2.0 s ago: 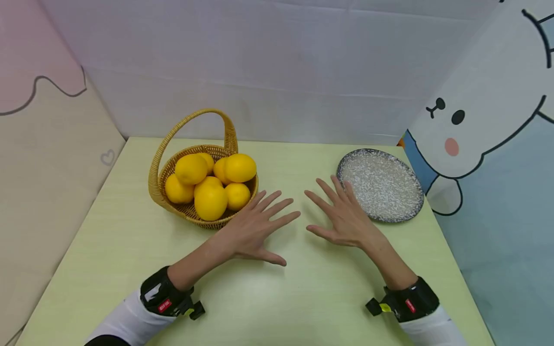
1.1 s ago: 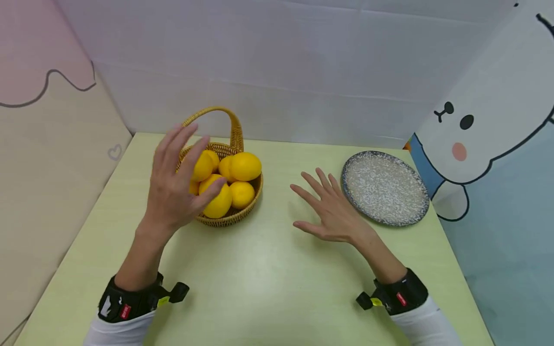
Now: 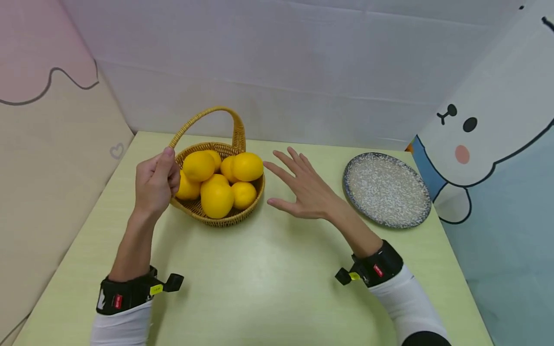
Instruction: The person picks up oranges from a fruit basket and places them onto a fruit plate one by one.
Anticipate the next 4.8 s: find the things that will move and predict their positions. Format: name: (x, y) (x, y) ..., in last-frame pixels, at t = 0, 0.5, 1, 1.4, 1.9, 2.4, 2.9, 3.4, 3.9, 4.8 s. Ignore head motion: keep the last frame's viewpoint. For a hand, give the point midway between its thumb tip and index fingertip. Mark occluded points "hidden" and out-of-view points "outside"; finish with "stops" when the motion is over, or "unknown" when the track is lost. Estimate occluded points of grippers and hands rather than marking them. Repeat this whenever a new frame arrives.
yellow orange: (248, 166) (248, 166) (248, 166) (244, 168) (243, 169) (244, 167) (238, 160) (253, 158) (290, 154) (352, 152)
right hand: (266, 183) (245, 167) (232, 168) (231, 173) (233, 172) (233, 170) (228, 164) (241, 162) (279, 156) (344, 150)

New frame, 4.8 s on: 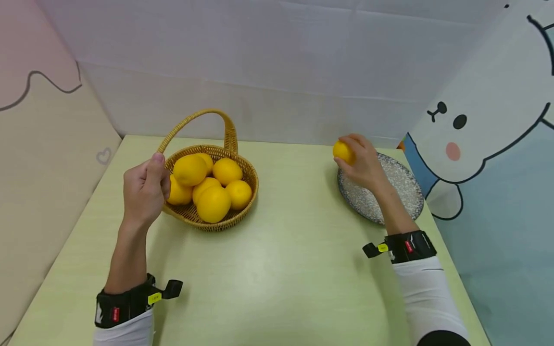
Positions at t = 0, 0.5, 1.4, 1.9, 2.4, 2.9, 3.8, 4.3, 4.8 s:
yellow orange: (345, 152) (365, 154) (373, 156) stops
right hand: (337, 150) (357, 152) (365, 153) (360, 153) (359, 152) (359, 150) (349, 149) (312, 157) (266, 174)

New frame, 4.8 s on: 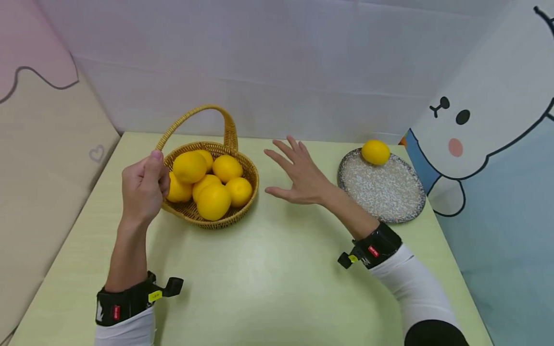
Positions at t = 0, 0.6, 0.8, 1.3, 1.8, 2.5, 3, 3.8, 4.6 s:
yellow orange: (214, 202) (214, 202) (214, 202) (212, 202) (213, 202) (213, 202) (211, 198) (242, 187) (303, 177)
right hand: (266, 171) (217, 200) (207, 205) (201, 209) (203, 210) (203, 210) (203, 205) (236, 191) (298, 180)

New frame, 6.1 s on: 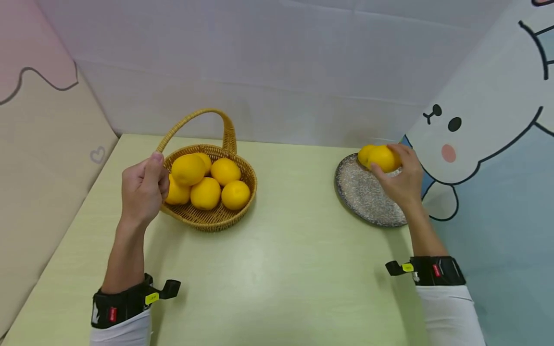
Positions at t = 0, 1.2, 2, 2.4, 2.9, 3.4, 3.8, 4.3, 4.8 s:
yellow orange: (384, 160) (402, 163) (398, 168) (396, 168) (396, 168) (397, 170) (400, 178) stops
right hand: (380, 155) (402, 155) (399, 160) (397, 160) (397, 159) (394, 160) (395, 160) (394, 157) (379, 154)

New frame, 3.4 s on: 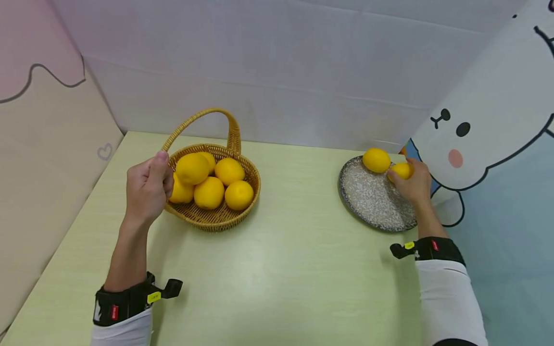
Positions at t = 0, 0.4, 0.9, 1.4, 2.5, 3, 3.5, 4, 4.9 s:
yellow orange: (403, 174) (405, 182) stops
right hand: (399, 163) (400, 164) (399, 160) (384, 157) (289, 159) (239, 168) (209, 165) (185, 168) (182, 171)

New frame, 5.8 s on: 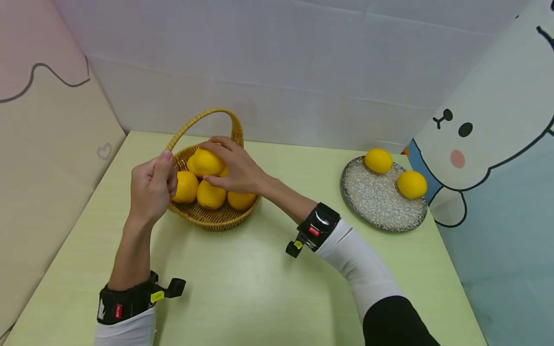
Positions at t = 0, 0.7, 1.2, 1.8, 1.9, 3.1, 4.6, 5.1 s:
yellow orange: (209, 161) (233, 165) (261, 164) (292, 163) (296, 163) (352, 157) (357, 167) (358, 168)
right hand: (202, 163) (224, 168) (253, 166) (286, 164) (290, 164) (347, 154) (352, 166) (352, 165)

